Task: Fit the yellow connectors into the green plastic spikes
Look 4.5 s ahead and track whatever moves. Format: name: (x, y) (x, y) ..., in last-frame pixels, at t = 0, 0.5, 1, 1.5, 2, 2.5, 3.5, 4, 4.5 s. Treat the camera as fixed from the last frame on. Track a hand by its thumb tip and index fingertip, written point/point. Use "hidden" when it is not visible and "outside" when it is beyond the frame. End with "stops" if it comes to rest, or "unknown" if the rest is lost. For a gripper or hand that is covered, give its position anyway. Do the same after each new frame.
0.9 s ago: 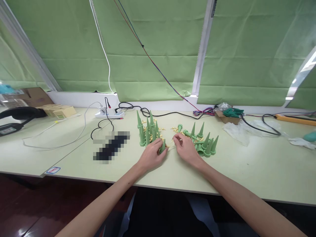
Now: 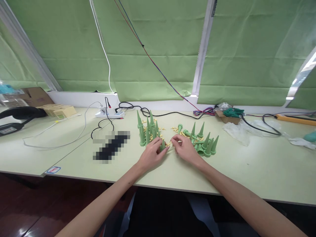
left hand: (167, 147)/(161, 152) (168, 148)/(166, 149) (168, 149)/(167, 149) (167, 146)/(165, 148) (168, 149)/(167, 151) (167, 147)/(165, 148) (168, 148)/(167, 149) (167, 146)/(166, 147) (168, 149)/(167, 150)
right hand: (172, 140)/(172, 144) (170, 141)/(170, 145) (170, 140)/(177, 150) (170, 141)/(170, 146) (169, 140)/(176, 155) (169, 141)/(171, 147) (169, 140)/(174, 151) (169, 141)/(170, 146) (169, 140)/(175, 152)

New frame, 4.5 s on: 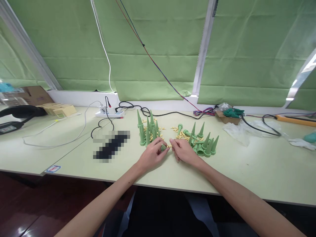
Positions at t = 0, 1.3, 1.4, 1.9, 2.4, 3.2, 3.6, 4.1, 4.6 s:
left hand: (168, 149)/(167, 150) (168, 148)/(167, 150) (168, 149)/(167, 150) (167, 147)/(166, 148) (168, 150)/(167, 150) (167, 148)/(166, 149) (165, 148)/(167, 149) (165, 150)/(168, 149) (161, 151)/(162, 156)
right hand: (169, 139)/(175, 152) (169, 142)/(174, 149) (168, 141)/(175, 151) (169, 142)/(171, 147) (170, 141)/(176, 151) (171, 140)/(176, 149) (171, 141)/(171, 147) (164, 152)/(163, 148) (167, 149)/(165, 153)

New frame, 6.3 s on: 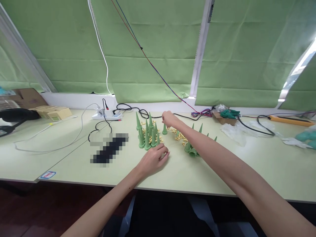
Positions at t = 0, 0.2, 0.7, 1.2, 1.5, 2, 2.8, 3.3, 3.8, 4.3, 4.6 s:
pile of green plastic spikes: (194, 149) (194, 149) (194, 149) (194, 149) (194, 149) (194, 149) (194, 149) (200, 146) (190, 145) (184, 143) (182, 142)
green plastic spike: hidden hidden hidden hidden hidden hidden hidden hidden (181, 140) (177, 137) (175, 134)
left hand: (168, 153)/(167, 156) (169, 154)/(167, 158) (168, 155)/(168, 159) (168, 155)/(167, 159) (168, 155)/(167, 159) (168, 155)/(167, 158) (174, 146)/(179, 148) (187, 149)/(188, 143) (182, 145)/(176, 147) (177, 142)/(173, 144) (175, 138)/(171, 142)
right hand: (163, 122)/(163, 123) (160, 119)/(164, 123) (172, 129)/(169, 130) (165, 139)/(160, 137) (164, 138)/(160, 138) (169, 139)/(165, 137) (216, 126)/(215, 131) (215, 153)/(210, 148) (200, 151)/(198, 148) (189, 147)/(191, 145) (186, 145)/(190, 145)

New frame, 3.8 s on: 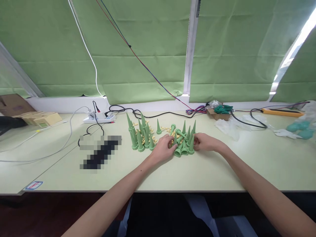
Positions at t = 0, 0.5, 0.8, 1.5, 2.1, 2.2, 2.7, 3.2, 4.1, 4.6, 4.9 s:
pile of green plastic spikes: (184, 144) (178, 143) (176, 141) stops
green plastic spike: (175, 139) (171, 137) (169, 133) (162, 128) (163, 129) (164, 129) (166, 129) (168, 131) (200, 169) (192, 161) (193, 160)
small yellow connector: hidden hidden hidden hidden (193, 139) (193, 139) (193, 139) (192, 137) (190, 139) (185, 135) (186, 133)
left hand: (176, 144)/(171, 147) (172, 141)/(167, 144) (170, 138)/(165, 142) (167, 131)/(162, 136) (169, 132)/(164, 136) (169, 132)/(163, 137) (171, 133)/(164, 138) (172, 135)/(167, 139) (199, 174)/(194, 169) (182, 161)/(182, 162) (183, 157)/(181, 159)
right hand: (195, 149)/(193, 146) (184, 145)/(186, 144) (181, 144)/(185, 143) (184, 136)/(186, 144) (194, 132)/(193, 133) (197, 132)/(196, 134) (198, 137)/(195, 139) (198, 138)/(191, 138) (192, 140)/(192, 143) (185, 135)/(187, 139) (187, 132)/(188, 135)

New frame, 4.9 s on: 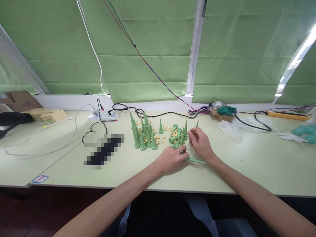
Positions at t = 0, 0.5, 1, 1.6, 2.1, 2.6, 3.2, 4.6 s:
green plastic spike: (194, 160) (168, 135) (169, 132) (171, 133) (173, 136) (171, 133) (172, 136) (173, 137)
small yellow connector: (189, 134) (178, 147) (177, 141) (176, 142) (178, 142) (176, 141) (177, 143) (177, 147)
left hand: (184, 157)/(183, 159) (173, 140)/(166, 148) (173, 137)/(173, 138) (174, 139)/(174, 138) (177, 142)/(175, 142) (175, 139)/(174, 140) (176, 141)/(174, 144) (175, 139)/(178, 144)
right hand: (189, 132)/(190, 136) (182, 148)/(177, 148) (183, 143)/(178, 142) (181, 144)/(177, 144) (182, 143)/(178, 144) (180, 143)/(178, 143) (180, 145)/(177, 147) (177, 150)/(178, 151)

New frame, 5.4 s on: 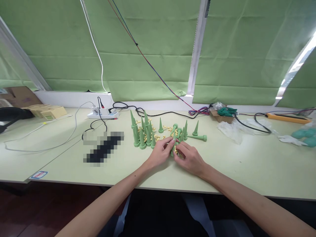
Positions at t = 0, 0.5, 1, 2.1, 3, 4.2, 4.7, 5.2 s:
green plastic spike: (174, 141) (169, 133) (169, 133) (169, 137) (170, 135) (172, 141) stops
small yellow connector: (182, 156) (182, 156) (182, 155) (182, 145) (180, 141) (179, 143) stops
left hand: (176, 141)/(178, 147) (171, 137)/(170, 140) (172, 137)/(171, 139) (174, 141)/(170, 142) (175, 140)/(174, 139) (178, 145)/(176, 144) stops
right hand: (176, 152)/(176, 155) (185, 151)/(185, 154) (185, 156)/(185, 158) (182, 147)/(181, 146) (183, 142)/(181, 141) (181, 144)/(180, 144) stops

